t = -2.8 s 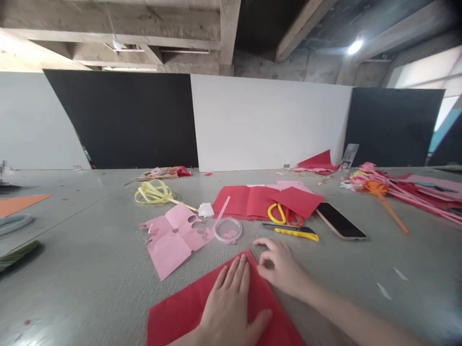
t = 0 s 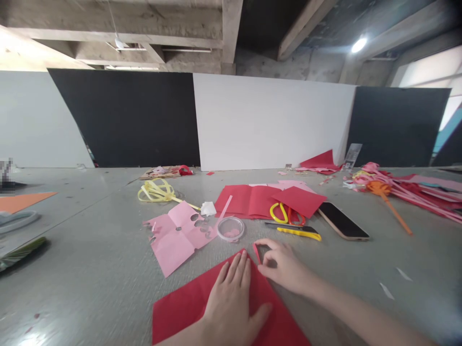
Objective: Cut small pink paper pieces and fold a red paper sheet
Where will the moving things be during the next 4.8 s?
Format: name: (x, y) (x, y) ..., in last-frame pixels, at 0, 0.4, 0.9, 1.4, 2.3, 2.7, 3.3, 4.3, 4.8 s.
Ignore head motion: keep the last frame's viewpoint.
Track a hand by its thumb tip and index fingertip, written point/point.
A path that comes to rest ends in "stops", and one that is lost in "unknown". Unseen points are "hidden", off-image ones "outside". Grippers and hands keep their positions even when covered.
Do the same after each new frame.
large red paper sheet: (224, 310) (224, 311) (224, 310) (227, 303) (229, 308) (229, 309) (229, 305) (223, 302) (221, 299)
scissors with red and yellow handles: (287, 213) (287, 213) (287, 213) (287, 213) (287, 213) (287, 213) (287, 213) (281, 211) (279, 208)
right hand: (264, 267)/(270, 278) (266, 265)/(271, 275) (267, 267)/(271, 276) (266, 260)/(269, 271) (265, 261)/(269, 272) (267, 262)/(271, 273) (272, 234)/(272, 240) (277, 207)/(280, 204) (278, 208)/(281, 208)

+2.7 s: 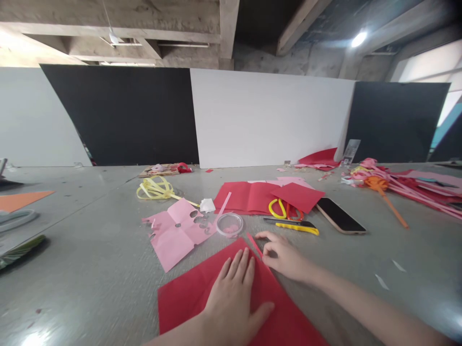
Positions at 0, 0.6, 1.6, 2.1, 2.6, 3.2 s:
large red paper sheet: (228, 302) (228, 298) (223, 295) (220, 292) stops
scissors with red and yellow handles: (285, 210) (285, 210) (279, 207) (277, 204) (304, 193) (299, 204)
yellow utility knife: (295, 227) (295, 227) (295, 227) (295, 227) (303, 226) (293, 207)
left hand: (276, 305)/(255, 258) (274, 306)/(255, 258) (278, 318)/(283, 310) (276, 314)/(281, 304) (271, 308)/(281, 304) (268, 305)/(283, 305)
right hand: (266, 257)/(269, 267) (270, 229)/(271, 235) (275, 203)/(279, 200) (276, 204)/(279, 204) (299, 199)/(303, 200) (299, 213)/(299, 208)

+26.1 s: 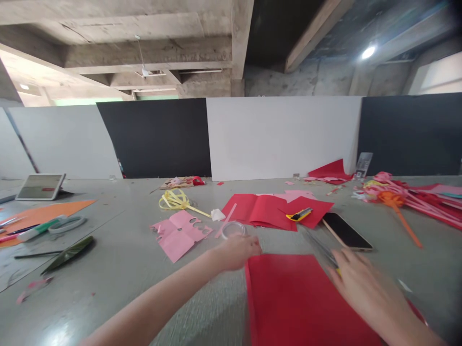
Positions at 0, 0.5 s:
large red paper sheet: (307, 303) (290, 297)
scissors with red and yellow handles: (346, 274) (356, 283)
left hand: (254, 259)/(259, 255) (240, 287)/(241, 296)
right hand: (332, 267)/(330, 263) (265, 295)/(256, 268)

